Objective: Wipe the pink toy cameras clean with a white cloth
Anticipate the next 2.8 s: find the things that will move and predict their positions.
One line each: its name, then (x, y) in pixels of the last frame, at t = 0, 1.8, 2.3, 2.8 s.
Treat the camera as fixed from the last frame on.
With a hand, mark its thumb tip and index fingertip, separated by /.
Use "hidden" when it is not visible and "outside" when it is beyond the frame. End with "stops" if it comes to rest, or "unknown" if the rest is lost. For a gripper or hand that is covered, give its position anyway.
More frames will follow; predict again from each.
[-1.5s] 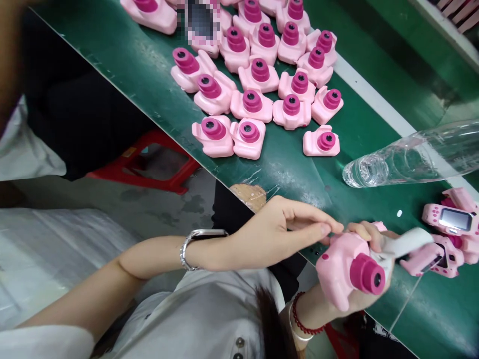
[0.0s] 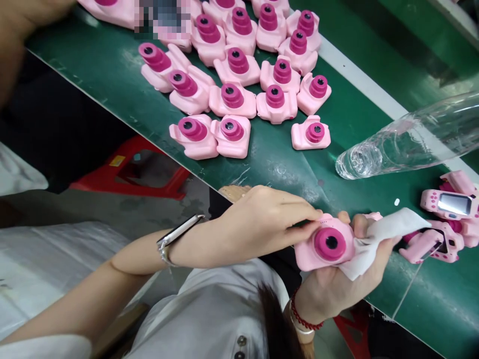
pink toy camera: (326, 245) (324, 259) (322, 262) (313, 231)
left hand: (315, 221)/(318, 224) (306, 206)/(336, 222) (302, 207)/(335, 226) (306, 193)/(330, 205)

